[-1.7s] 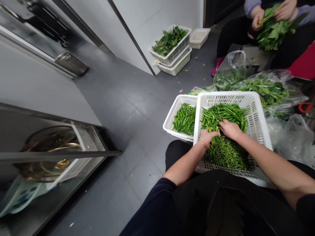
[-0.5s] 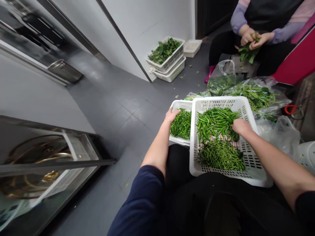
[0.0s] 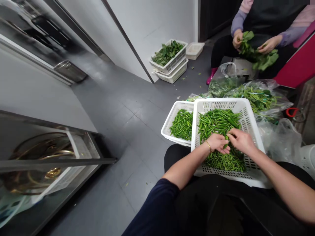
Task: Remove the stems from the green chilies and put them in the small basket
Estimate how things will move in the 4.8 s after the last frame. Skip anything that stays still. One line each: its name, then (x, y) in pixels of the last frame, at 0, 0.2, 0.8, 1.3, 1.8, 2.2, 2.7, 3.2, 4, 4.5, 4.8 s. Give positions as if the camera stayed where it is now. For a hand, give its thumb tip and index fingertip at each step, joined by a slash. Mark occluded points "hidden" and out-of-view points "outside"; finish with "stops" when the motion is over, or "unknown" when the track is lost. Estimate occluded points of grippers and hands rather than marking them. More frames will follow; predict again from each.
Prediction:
handful of green chilies: (226, 142) (219, 138) (222, 142) (213, 138) (214, 137) (215, 139) (214, 145) (212, 139) (211, 137) stops
left hand: (232, 143)/(227, 144) (223, 136)/(220, 137) (227, 135)/(225, 138) (222, 132)/(218, 132) (223, 134)/(218, 134) (224, 134)/(220, 135) (223, 138)/(220, 140) (218, 130)/(217, 134) (219, 132)/(214, 132) (218, 130)/(213, 130) (218, 130)/(212, 130)
right hand: (227, 135)/(227, 137) (227, 126)/(228, 121) (225, 133)/(226, 135) (230, 126)/(233, 128) (229, 138)/(236, 142) (225, 140)/(225, 139) (223, 150)/(229, 154) (222, 126)/(225, 131) (221, 127)/(221, 128) (228, 125)/(227, 124) (220, 125)/(220, 123)

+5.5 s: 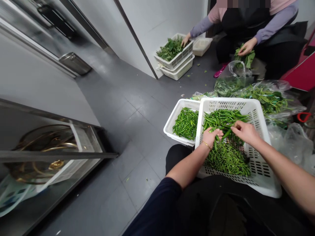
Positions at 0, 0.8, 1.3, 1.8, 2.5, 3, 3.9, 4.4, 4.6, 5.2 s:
handful of green chilies: (216, 136) (218, 141) (222, 141) (227, 141) (219, 139) (215, 141) hidden hidden hidden hidden
handful of green chilies: hidden hidden hidden hidden hidden hidden hidden hidden (229, 139) (226, 148)
left hand: (222, 129)/(217, 131) (229, 139)/(222, 135) unknown

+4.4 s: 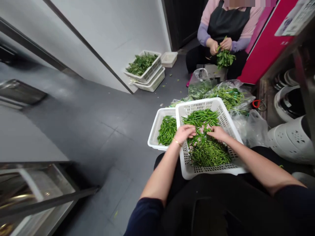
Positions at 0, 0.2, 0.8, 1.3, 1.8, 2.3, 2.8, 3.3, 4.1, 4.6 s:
handful of green chilies: hidden (206, 135) (204, 144) (207, 146) (189, 137) (198, 136) (194, 138) (194, 136) (194, 140) (196, 143)
left hand: (196, 129)/(195, 127) (211, 136)/(209, 136) (208, 144)/(209, 145) (209, 149)/(210, 150) (195, 132)/(194, 131) (207, 137)/(204, 135) (196, 134)/(196, 131) (199, 132)/(196, 134) (197, 134)/(198, 134) (204, 137)/(199, 139)
right hand: (207, 134)/(210, 134) (206, 139)/(208, 140) (206, 141)/(210, 146) (207, 143)/(214, 149) (209, 141)/(205, 141) (204, 136)/(205, 138) (211, 154)/(206, 146) (208, 133)/(206, 131) (217, 138)/(218, 137) (211, 141)/(215, 141)

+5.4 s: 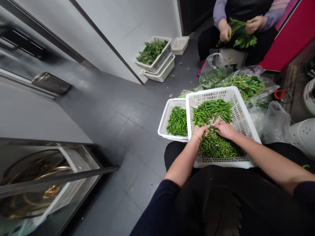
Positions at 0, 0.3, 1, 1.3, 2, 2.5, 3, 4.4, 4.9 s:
handful of green chilies: (204, 132) (212, 130) (206, 130) (204, 130) (208, 134) (204, 131) (205, 130) (205, 146) (209, 148)
left hand: (212, 125)/(207, 128) (220, 134)/(217, 132) (214, 127)/(210, 127) (210, 125)/(208, 125) (216, 133)/(214, 132) (211, 127)/(208, 125) (214, 128)/(210, 127) (210, 142)/(209, 138) (214, 143)/(211, 140)
right hand: (217, 129)/(216, 127) (216, 128)/(217, 132) (227, 120)/(228, 119) (220, 121)/(223, 117) (222, 128)/(220, 128) (228, 130)/(226, 130) (220, 128)/(222, 131) (226, 133)/(224, 133) (218, 145)/(217, 141)

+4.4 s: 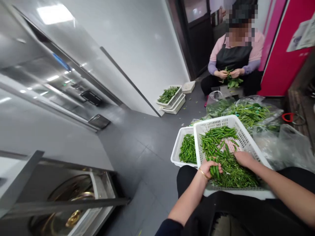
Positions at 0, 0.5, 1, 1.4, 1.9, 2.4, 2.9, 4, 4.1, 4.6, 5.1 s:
handful of green chilies: (215, 170) (216, 171) (219, 179) (224, 178) (216, 167) (215, 169) (221, 170) hidden hidden hidden hidden
handful of green chilies: hidden hidden hidden hidden hidden hidden hidden hidden hidden (227, 158) (221, 151)
left hand: (218, 165)/(217, 162) (220, 166)/(218, 164) (227, 176)/(224, 172) (232, 184)/(229, 175) (222, 166)/(218, 157) (220, 164)/(218, 162) (229, 164)/(223, 162) (183, 138)/(179, 137) (187, 138)/(185, 137) (229, 152)/(228, 156) (223, 148)/(227, 147)
right hand: (238, 158)/(236, 158) (224, 168)/(224, 164) (224, 180)/(227, 179) (231, 178)/(237, 185) (238, 158)/(239, 157) (235, 157)/(238, 156) (229, 173)/(234, 176) (231, 148)/(235, 150) (231, 148)/(235, 149) (230, 160)/(233, 164) (231, 143)/(237, 146)

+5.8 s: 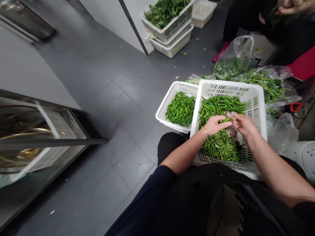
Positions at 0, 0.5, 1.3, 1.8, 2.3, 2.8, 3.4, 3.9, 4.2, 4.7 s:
handful of green chilies: (225, 120) (221, 121) (220, 122) (216, 121) (224, 130) (215, 122) (218, 134) (210, 133) (214, 129) (211, 132)
left hand: (233, 124)/(227, 126) (230, 126)/(224, 124) (230, 124)/(223, 122) (227, 120)/(223, 119) (231, 137)/(225, 137) (219, 122)/(219, 119) (227, 130)/(221, 131) (217, 128)/(213, 127) (223, 132)/(216, 130) (219, 136)/(215, 130)
right hand: (232, 116)/(232, 119) (228, 120)/(230, 122) (229, 125)/(228, 128) (226, 124)/(229, 126) (229, 129)/(232, 136) (224, 121)/(222, 118) (223, 141)/(224, 143) (217, 123)/(219, 126) (221, 133)/(222, 139) (218, 125)/(221, 118)

